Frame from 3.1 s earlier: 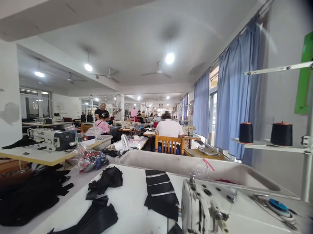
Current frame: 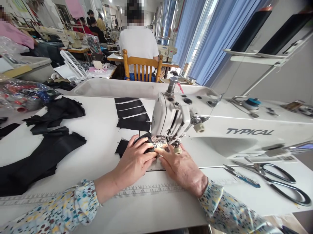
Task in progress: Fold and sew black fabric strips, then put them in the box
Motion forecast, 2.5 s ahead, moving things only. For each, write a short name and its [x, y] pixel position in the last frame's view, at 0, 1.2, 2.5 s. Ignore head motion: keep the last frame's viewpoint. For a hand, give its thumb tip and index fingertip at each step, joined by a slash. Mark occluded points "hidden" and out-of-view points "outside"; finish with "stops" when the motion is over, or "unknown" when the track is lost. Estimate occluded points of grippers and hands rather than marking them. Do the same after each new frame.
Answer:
right hand: [162, 157]/[156, 151] [165, 166]/[155, 159] [164, 159]/[156, 150]

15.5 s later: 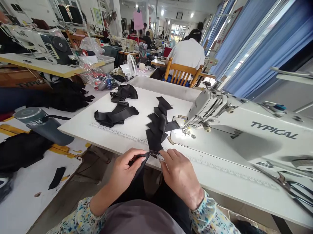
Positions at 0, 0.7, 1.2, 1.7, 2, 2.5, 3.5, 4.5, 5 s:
blue-handled thread snips: [157, 155] [159, 160] [157, 161] [172, 167] [162, 170] [171, 165] [151, 154] [156, 156] [164, 154]
bunch of sewn black strips: hidden hidden [143, 167] [146, 171] [144, 175] [147, 177] [134, 166] [144, 168] [147, 166]
left hand: [143, 157]/[146, 154] [144, 161]/[146, 158] [142, 163]/[145, 158] [146, 163]/[147, 163] [146, 169]/[147, 168] [149, 176]/[153, 177] [135, 158]/[140, 156] [143, 165]/[140, 148] unknown
right hand: [165, 160]/[159, 155] [167, 164]/[161, 157] [164, 163]/[158, 160] [177, 172]/[172, 164] [168, 175]/[162, 167] [173, 170]/[169, 163] [157, 158]/[152, 151] [153, 163]/[151, 159] unknown

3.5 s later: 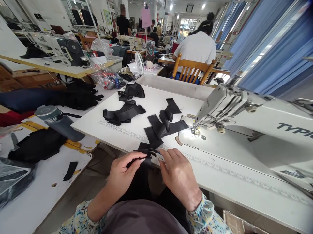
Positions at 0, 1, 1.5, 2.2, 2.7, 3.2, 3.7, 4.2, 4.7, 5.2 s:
blue-handled thread snips: [157, 155] [163, 157] [171, 155] [180, 153] [176, 142] [170, 146] [163, 141] [164, 144] [175, 144] [166, 137]
chain of black fabric strips: [162, 125] [167, 124] [167, 124] [167, 124] [170, 120] [166, 123] [165, 123] [165, 123] [165, 123] [166, 120]
bunch of sewn black strips: [139, 166] [150, 169] [153, 166] [156, 163] [158, 153] [154, 154] [152, 157] [152, 158] [148, 154] [157, 158]
left hand: [141, 158]/[146, 156] [149, 166]/[146, 148] unknown
right hand: [163, 159]/[159, 152] [159, 165]/[158, 161] unknown

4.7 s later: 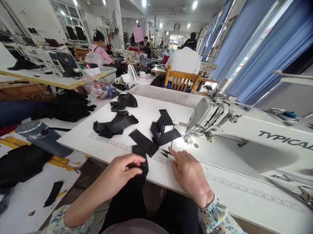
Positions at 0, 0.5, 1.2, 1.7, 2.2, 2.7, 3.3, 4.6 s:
blue-handled thread snips: [168, 155] [159, 147] [156, 150] [153, 155] [160, 152] [153, 147] [145, 135] [142, 154]
chain of black fabric strips: [157, 133] [158, 130] [158, 133] [157, 134] [159, 133] [161, 132] [151, 141] [148, 138]
bunch of sewn black strips: [139, 168] [149, 171] [145, 171] [144, 172] [142, 176] [145, 169] [136, 170] [134, 172]
left hand: [141, 170]/[147, 167] [149, 157]/[154, 159] [141, 151]/[147, 153] [140, 154]/[146, 155] [139, 161]/[144, 164] [145, 149]/[149, 151] [134, 154]/[137, 154] [127, 157]/[135, 156]
right hand: [174, 160]/[169, 152] [167, 153]/[163, 151] [164, 155]/[159, 151] [160, 156]/[155, 152] [168, 155]/[165, 156] [162, 150]/[157, 147] [144, 141]/[142, 141] [149, 158]/[144, 150]

